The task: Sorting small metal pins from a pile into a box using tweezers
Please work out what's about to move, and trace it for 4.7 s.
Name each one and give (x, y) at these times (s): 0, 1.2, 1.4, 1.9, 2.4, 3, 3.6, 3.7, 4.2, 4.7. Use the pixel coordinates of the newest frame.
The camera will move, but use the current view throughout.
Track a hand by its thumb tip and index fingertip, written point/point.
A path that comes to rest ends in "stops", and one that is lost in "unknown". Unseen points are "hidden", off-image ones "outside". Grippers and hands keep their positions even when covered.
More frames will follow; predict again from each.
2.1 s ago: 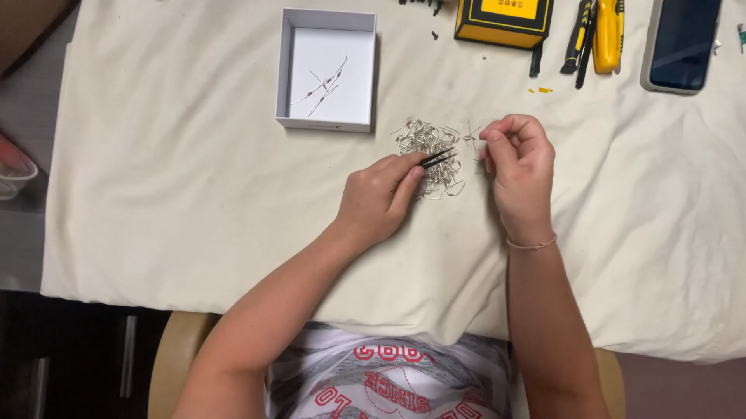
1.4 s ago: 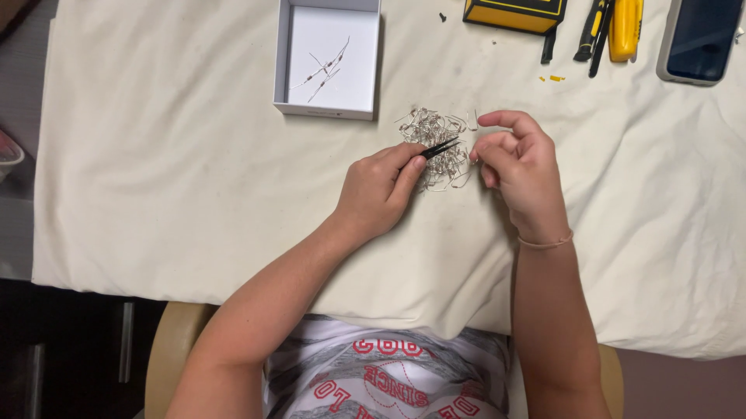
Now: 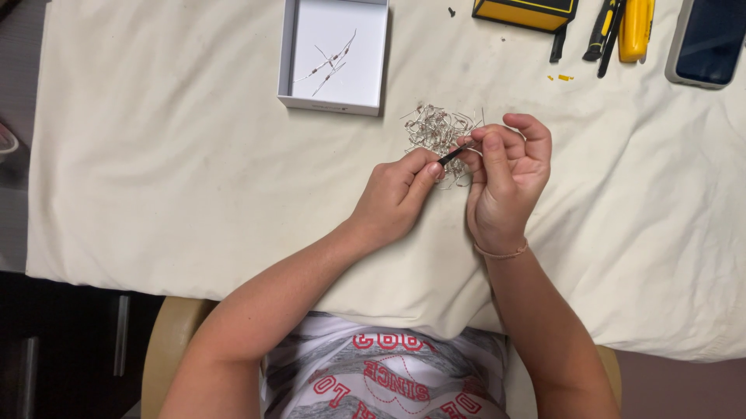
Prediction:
black tweezers: (444, 161) (431, 150) (432, 150) (436, 155) (438, 157) (437, 158) (431, 148) (424, 140) (323, 80) (322, 77)
thin metal pin with bead: (470, 148) (457, 138) (458, 139) (459, 142) (458, 147) (459, 148) (455, 137) (448, 126) (335, 56) hidden
left hand: (434, 163)/(443, 173) (421, 154)/(426, 161) (422, 153)/(425, 161) (426, 161)/(426, 165) (428, 164)/(425, 167) (426, 162)/(424, 167) (418, 153)/(423, 160) (414, 148)/(416, 154) (314, 99)/(306, 96) (317, 93)/(320, 74)
right hand: (495, 134)/(513, 121) (460, 139)/(457, 146) (459, 143)/(451, 150) (463, 141)/(454, 132) (460, 141)/(449, 136) (463, 143)/(463, 137) (451, 155)/(452, 139) (451, 155)/(454, 132) (485, 145)/(491, 129) (478, 139)/(484, 124)

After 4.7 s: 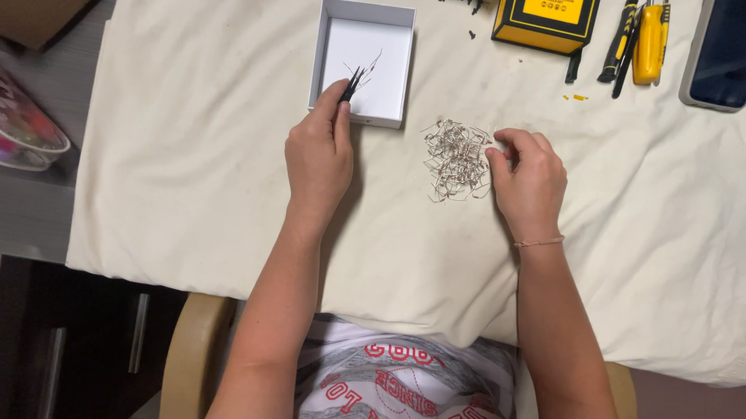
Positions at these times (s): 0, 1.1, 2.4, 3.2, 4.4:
black tweezers: (349, 92) (456, 163) stops
thin metal pin with bead: (494, 143) (489, 148) (473, 151) stops
left hand: (343, 106)/(347, 88) (449, 171)/(456, 165) (440, 166)/(448, 173) (442, 171)/(452, 183) (441, 169)/(448, 176)
right hand: (492, 153)/(499, 139) (501, 145)/(508, 150) (468, 153)/(473, 150) (481, 161)/(479, 166) (472, 160)/(466, 162)

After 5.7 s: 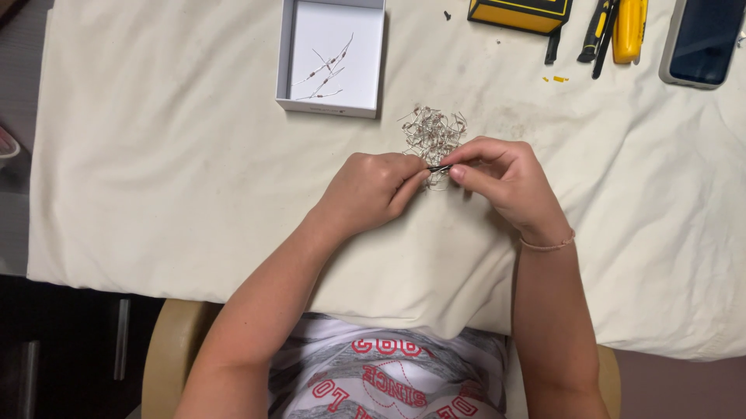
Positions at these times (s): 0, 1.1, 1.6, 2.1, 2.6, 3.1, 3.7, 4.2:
black tweezers: (431, 170) (435, 154) (422, 146) (305, 76) (412, 126) (410, 149) (414, 158) (414, 144)
thin metal pin with bead: (449, 166) (455, 142) (442, 136) (338, 56) stops
thin metal pin with bead: hidden hidden hidden (465, 132) (472, 129) (445, 146) (437, 156) (457, 138)
left hand: (425, 172)/(424, 179) (421, 166)/(419, 162) (412, 154)/(411, 159) (307, 86)/(294, 82) (407, 138)/(412, 130) (437, 155)/(434, 136) (434, 163)/(433, 167) (426, 147)/(437, 140)
right hand: (450, 173)/(445, 163) (459, 138)/(458, 140) (488, 127)/(477, 117) (463, 146)/(474, 130) (478, 128)/(477, 126) (454, 144)/(448, 146) (443, 157)/(438, 155) (471, 135)/(461, 135)

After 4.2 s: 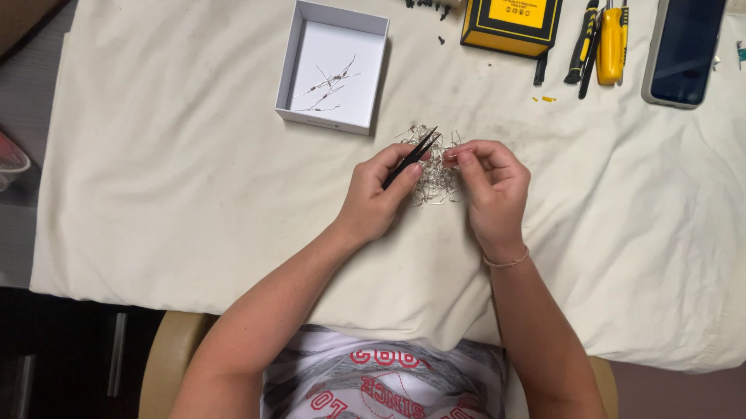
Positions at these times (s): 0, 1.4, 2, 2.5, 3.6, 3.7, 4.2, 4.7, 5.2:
black tweezers: (409, 159) (432, 167) (428, 161) (427, 163) (433, 172) (432, 173) (433, 175) (432, 176) (428, 165)
thin metal pin with bead: (450, 154) (458, 154) (451, 150) (448, 155) (450, 167) (449, 167) (451, 168) (450, 169) (449, 158)
left hand: (421, 162)/(431, 155) (422, 164)/(428, 186) (416, 162)/(419, 183) (416, 166)/(414, 179) (422, 174)/(413, 181) (423, 175)/(412, 184) (422, 176)/(412, 187) (422, 176)/(412, 188) (416, 168)/(410, 182)
right hand: (463, 151)/(454, 151) (474, 153)/(469, 153) (452, 153)/(454, 148) (449, 159)/(446, 160) (458, 162)/(450, 154) (458, 163)/(450, 153) stops

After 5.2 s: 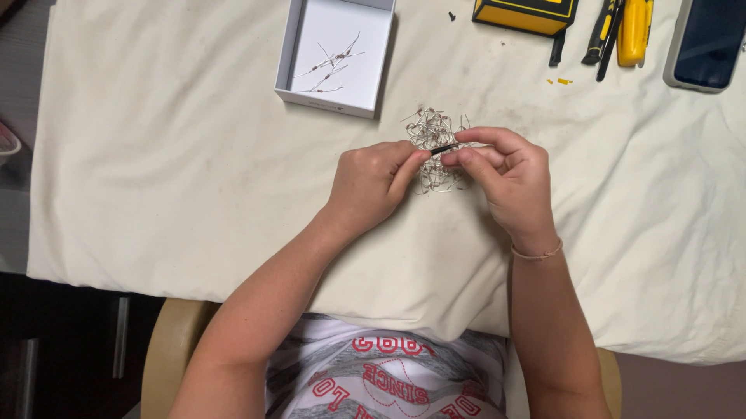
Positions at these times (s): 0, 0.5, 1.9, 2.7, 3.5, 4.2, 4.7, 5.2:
black tweezers: (436, 150) (433, 147) (390, 113) (417, 139) (431, 152) stops
thin metal pin with bead: (459, 143) (457, 138) (359, 96) stops
thin metal pin with bead: hidden hidden (484, 139) (470, 137) (468, 135) (481, 141) (473, 140) (470, 137)
left hand: (424, 153)/(417, 168) (422, 145)/(416, 168) (376, 129)/(392, 114) (415, 143)/(422, 141) (430, 156)/(436, 156) (432, 162)/(442, 158) (433, 161)/(444, 155) (428, 158)/(440, 159)
right hand: (463, 153)/(461, 136) (458, 157)/(456, 144) (499, 137)/(496, 136) (474, 143)/(474, 131) (476, 140)/(476, 133) (489, 138)/(488, 136) (481, 141)/(482, 142) (474, 139)/(475, 137)

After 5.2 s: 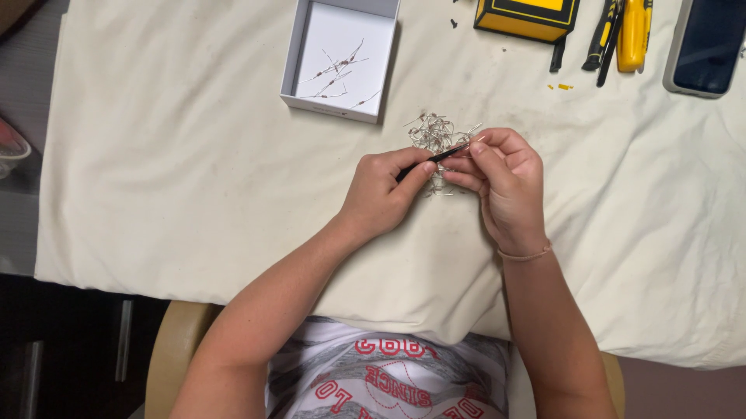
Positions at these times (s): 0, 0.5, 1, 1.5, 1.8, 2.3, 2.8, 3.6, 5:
black tweezers: (434, 159) (430, 157) (428, 159) (430, 156) (435, 166) (436, 168) (433, 163) (428, 156) (404, 128)
thin metal pin with bead: (471, 142) (461, 143) (460, 146) (457, 149) (460, 155) (462, 159) (465, 153) (459, 146) (339, 70)
left hand: (429, 164)/(441, 165) (423, 162)/(435, 162) (422, 163)/(434, 161) (420, 161)/(428, 156) (427, 171)/(435, 164) (429, 172)/(440, 168) (426, 168)/(439, 166) (421, 160)/(433, 162) (405, 139)/(407, 121)
right hand: (475, 144)/(476, 142) (456, 145)/(462, 134) (458, 151)/(455, 157) (467, 155)/(461, 137) (465, 153)/(458, 143) (465, 159)/(463, 146) (460, 159)/(462, 138) (452, 164)/(454, 152) (481, 148)/(480, 147)

